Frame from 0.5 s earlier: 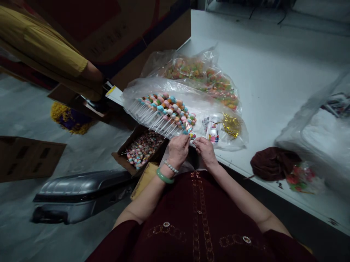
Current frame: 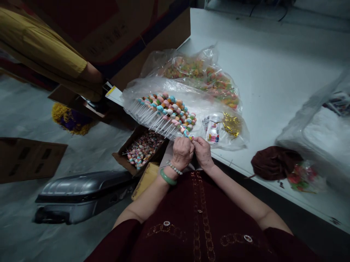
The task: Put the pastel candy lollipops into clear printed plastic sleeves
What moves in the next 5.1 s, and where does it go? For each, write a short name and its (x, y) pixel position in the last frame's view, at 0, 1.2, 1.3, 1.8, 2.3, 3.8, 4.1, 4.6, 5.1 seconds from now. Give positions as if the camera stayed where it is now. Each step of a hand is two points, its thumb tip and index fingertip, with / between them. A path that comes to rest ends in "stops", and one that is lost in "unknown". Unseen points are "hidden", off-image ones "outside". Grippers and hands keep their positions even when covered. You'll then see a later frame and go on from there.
left hand: (191, 143)/(191, 148) (186, 131)/(186, 133) (185, 130)/(186, 131) (193, 141)/(191, 148) (195, 143)/(195, 143) (189, 136)/(189, 141) (194, 144)/(192, 151) (193, 139)/(195, 141) (197, 141)/(197, 146)
right hand: (192, 141)/(192, 144) (191, 149)/(190, 150) (189, 149)/(190, 151) (195, 146)/(194, 149) (195, 145)/(195, 148) (189, 151)/(189, 154) (194, 146)/(195, 148) (192, 147)/(194, 150) (196, 139)/(197, 141)

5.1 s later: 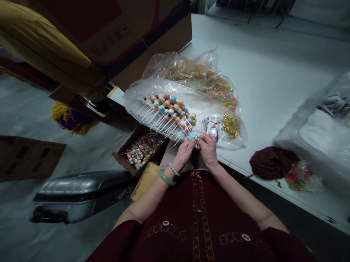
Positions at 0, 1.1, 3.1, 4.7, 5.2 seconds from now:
pastel lollipop in clear printed sleeve: (189, 133) (189, 132) (188, 133) hidden (185, 156)
right hand: (196, 138)/(197, 140) (200, 141)/(198, 141) (209, 127)/(206, 128) unknown

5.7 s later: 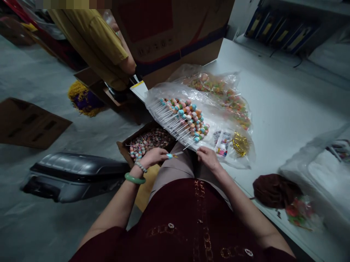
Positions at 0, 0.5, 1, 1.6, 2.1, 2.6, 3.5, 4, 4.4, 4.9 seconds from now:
pastel candy lollipop: hidden hidden hidden hidden (202, 136) (204, 138) (216, 150) (218, 140) (212, 138) (213, 140)
clear printed plastic sleeve: hidden hidden hidden (215, 152) (189, 151) (180, 149) (194, 152) (194, 141) (196, 148) (186, 151)
left hand: (171, 157)/(169, 157) (181, 153)/(181, 156) (212, 167)/(209, 171) (219, 149)/(216, 150) (189, 148)/(187, 151) (182, 146)/(180, 150) (198, 152)/(195, 156) (196, 146)/(196, 149) (194, 150)/(193, 155) (189, 147)/(188, 148)
right hand: (198, 153)/(196, 156) (196, 144)/(192, 143) (227, 148)/(225, 149) (217, 154)/(215, 154) (194, 146)/(193, 151) (202, 149)/(203, 149) (221, 162)/(218, 163) (224, 149)/(222, 148) (203, 148)/(200, 151) (210, 155)/(207, 157)

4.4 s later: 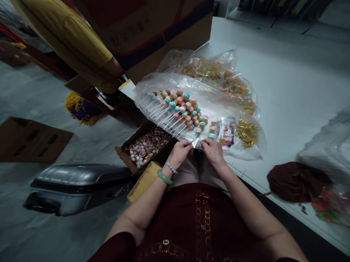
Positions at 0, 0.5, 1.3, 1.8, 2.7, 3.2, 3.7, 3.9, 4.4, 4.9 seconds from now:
pastel candy lollipop: (213, 130) (213, 131) (205, 157) (201, 159) (198, 159) (201, 158) (197, 154) stops
clear printed plastic sleeve: (196, 143) (183, 148) (187, 146) (184, 145) (183, 145) (187, 147) (190, 143) (190, 144) stops
left hand: (193, 146)/(193, 151) (186, 143)/(185, 144) (185, 142)/(190, 144) (185, 140)/(186, 143) (184, 142)/(185, 145) (192, 147)/(192, 149) (195, 148)/(197, 152) (194, 150)/(196, 148) (188, 140)/(195, 142) (193, 143)/(196, 142)
right hand: (203, 143)/(201, 146) (211, 149)/(209, 152) (218, 175)/(213, 169) (215, 177)/(210, 172) (212, 176)/(206, 172) (209, 171)/(207, 172) (204, 167)/(201, 168) (205, 164)/(203, 164) (203, 166)/(201, 168) (203, 164)/(200, 162)

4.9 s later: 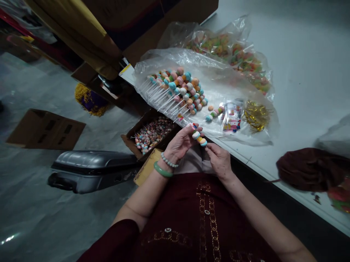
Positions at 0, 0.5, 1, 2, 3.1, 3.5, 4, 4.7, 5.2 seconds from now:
pastel candy lollipop: (199, 137) (198, 136) (204, 129) (222, 129) (217, 133) (218, 133) (225, 135) (221, 132) (222, 139)
clear printed plastic sleeve: (193, 127) (191, 125) (198, 118) (220, 118) (214, 124) (213, 127) (218, 128) (215, 126) (213, 126)
left hand: (193, 125)/(197, 126) (197, 125)/(199, 127) (201, 106)/(204, 115) (223, 110)/(226, 116) (212, 113)/(216, 120) (216, 116)/(225, 123) (220, 120)/(229, 129) (219, 123)/(224, 131) (221, 122)/(220, 123)
right hand: (205, 149)/(202, 147) (204, 149)/(200, 148) (212, 142)/(210, 144) (225, 142)/(221, 141) (222, 143)/(219, 141) (218, 139)/(219, 131) (226, 134)/(225, 136) (221, 137)/(217, 137) (223, 132)/(220, 128)

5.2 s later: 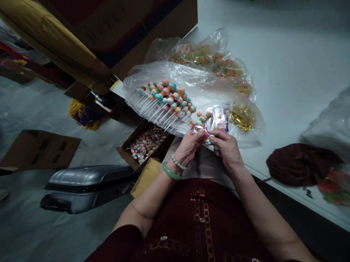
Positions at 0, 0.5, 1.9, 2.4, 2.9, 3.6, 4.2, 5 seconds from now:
pastel candy lollipop: (209, 143) (206, 142) hidden hidden (199, 138) (196, 135) (202, 133) (200, 137)
clear printed plastic sleeve: (200, 132) (200, 133) (202, 129) (196, 130) (190, 131) (189, 127) (198, 127) (194, 130)

